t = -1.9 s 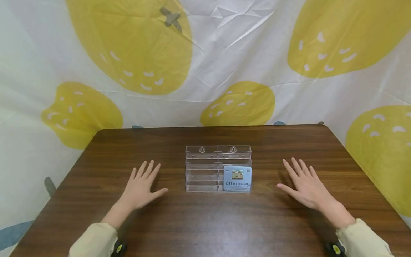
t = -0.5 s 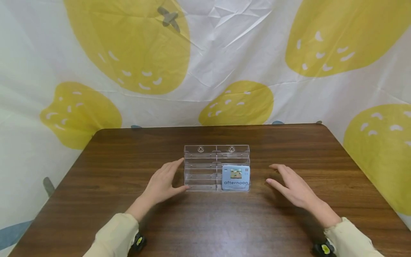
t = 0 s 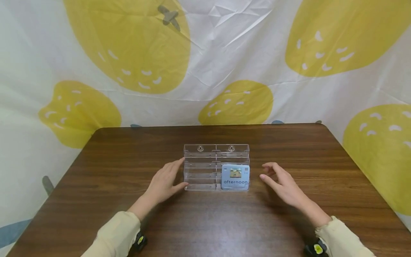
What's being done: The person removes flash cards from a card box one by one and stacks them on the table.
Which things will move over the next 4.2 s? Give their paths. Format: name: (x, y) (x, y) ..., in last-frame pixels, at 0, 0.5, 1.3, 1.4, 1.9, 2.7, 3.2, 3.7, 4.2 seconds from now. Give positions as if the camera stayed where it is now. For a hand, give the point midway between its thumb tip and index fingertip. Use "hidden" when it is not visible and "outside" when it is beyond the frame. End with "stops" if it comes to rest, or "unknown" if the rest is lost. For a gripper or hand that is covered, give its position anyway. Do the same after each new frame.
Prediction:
light blue "afternoon" flash card: (236, 177) (236, 177) (236, 178) (236, 178) (236, 178) (236, 176) (236, 174) (237, 173) (239, 169)
right hand: (260, 168) (253, 169) (246, 167) (245, 168) (245, 168) (246, 167) (247, 164) (249, 163) (252, 157)

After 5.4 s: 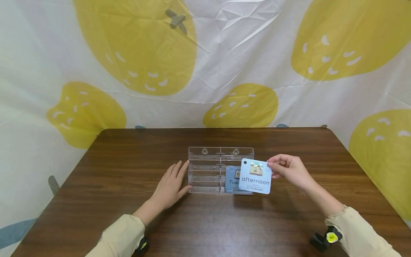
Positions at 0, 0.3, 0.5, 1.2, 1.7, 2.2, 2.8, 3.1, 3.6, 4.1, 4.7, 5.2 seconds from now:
light blue "afternoon" flash card: (256, 176) (259, 186) (260, 193) (261, 209) (262, 214) stops
right hand: (266, 162) (268, 170) (268, 177) (267, 191) (267, 196) (266, 198) (266, 198) (267, 197) (269, 190) (265, 175) (262, 165) (254, 168)

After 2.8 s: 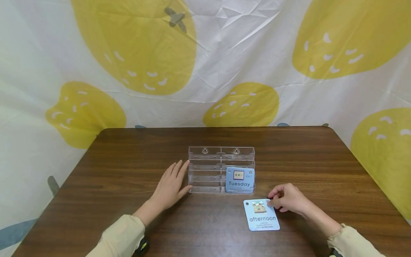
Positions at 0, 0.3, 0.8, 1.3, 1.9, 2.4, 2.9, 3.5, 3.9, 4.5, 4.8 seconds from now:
right hand: (267, 198) (267, 197) (270, 189) (266, 174) (263, 165) (255, 168) (251, 168) (248, 170) (249, 170) (252, 168) (254, 164)

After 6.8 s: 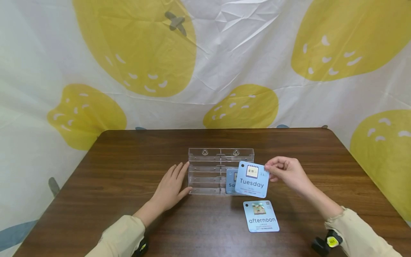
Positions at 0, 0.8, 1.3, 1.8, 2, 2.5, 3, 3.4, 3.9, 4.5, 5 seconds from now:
light blue "Tuesday" flash card: (252, 179) (257, 196) (258, 207) (259, 213) (260, 214) stops
right hand: (264, 166) (265, 179) (265, 188) (264, 194) (264, 196) (264, 199) (265, 198) (268, 196) (271, 182) (263, 172) (256, 170)

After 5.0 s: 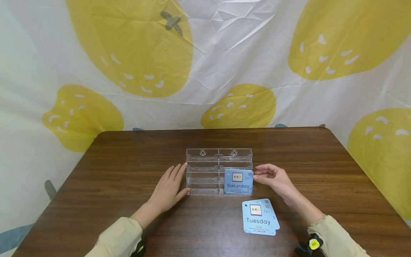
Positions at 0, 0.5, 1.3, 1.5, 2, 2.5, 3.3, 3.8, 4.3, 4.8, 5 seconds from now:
light blue "Saturday" flash card: (238, 182) (238, 182) (238, 182) (239, 181) (240, 179) (241, 176) (245, 174) (249, 184) (251, 196) (253, 201) (253, 204)
right hand: (254, 170) (250, 171) (249, 171) (249, 170) (250, 169) (254, 165) (259, 163) (261, 170) (261, 178) (260, 183) (259, 185)

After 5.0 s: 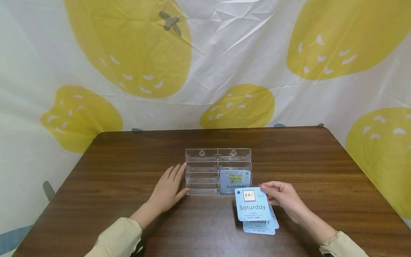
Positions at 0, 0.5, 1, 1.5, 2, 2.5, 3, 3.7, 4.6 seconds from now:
light blue "Saturday" flash card: (252, 203) (253, 208) (256, 213) stops
right hand: (259, 185) (259, 188) (261, 191) (260, 193) (261, 195) (265, 193) (263, 179) (254, 167) (249, 166)

